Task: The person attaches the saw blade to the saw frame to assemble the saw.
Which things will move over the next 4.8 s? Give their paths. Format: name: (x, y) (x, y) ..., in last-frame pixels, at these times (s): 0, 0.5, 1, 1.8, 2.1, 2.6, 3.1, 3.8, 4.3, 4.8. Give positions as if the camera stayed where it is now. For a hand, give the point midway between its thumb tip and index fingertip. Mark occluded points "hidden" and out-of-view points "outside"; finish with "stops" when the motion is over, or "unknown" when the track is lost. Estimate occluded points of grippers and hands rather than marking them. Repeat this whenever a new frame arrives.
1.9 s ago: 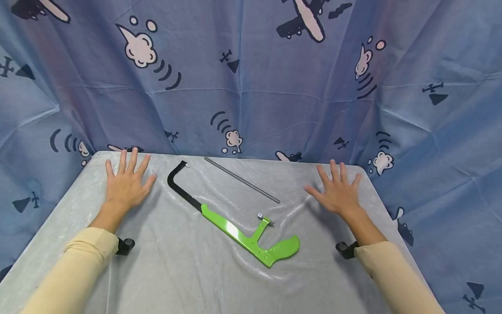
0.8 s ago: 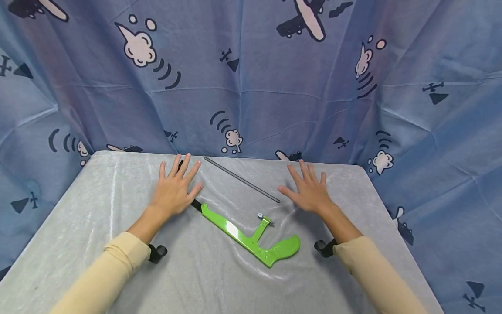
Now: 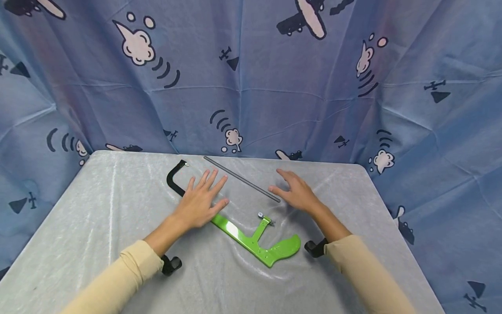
left hand: (236, 187) (246, 192) (252, 198) (262, 210) (264, 212) (267, 215) (269, 224) (269, 231) stops
right hand: (282, 178) (276, 185) (272, 192) (274, 192) (274, 191) (274, 191) (273, 191) (271, 192) stops

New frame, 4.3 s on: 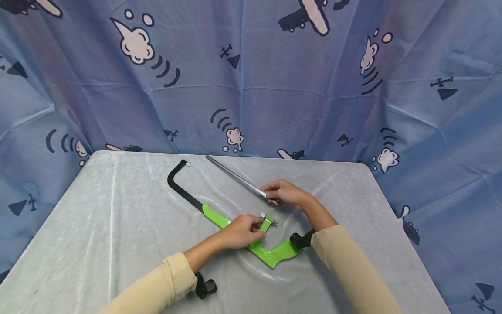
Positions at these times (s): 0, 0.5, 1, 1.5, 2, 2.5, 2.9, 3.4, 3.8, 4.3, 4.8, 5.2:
metal saw blade: (242, 179) (241, 179) (237, 180) (232, 181) (226, 184) stops
right hand: (271, 192) (271, 193) (269, 195) (265, 196) (260, 198) stops

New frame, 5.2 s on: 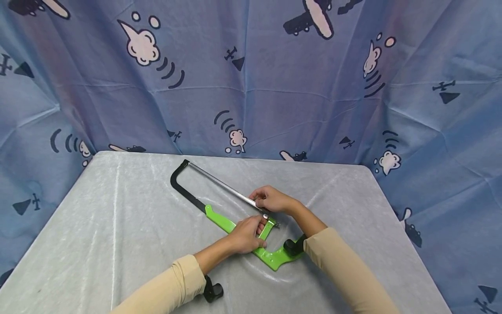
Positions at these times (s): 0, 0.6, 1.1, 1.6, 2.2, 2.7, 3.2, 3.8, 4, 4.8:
right hand: (261, 203) (260, 205) (260, 206) (260, 207) (260, 204) (277, 209) (290, 221) (290, 225) (289, 225) (286, 235)

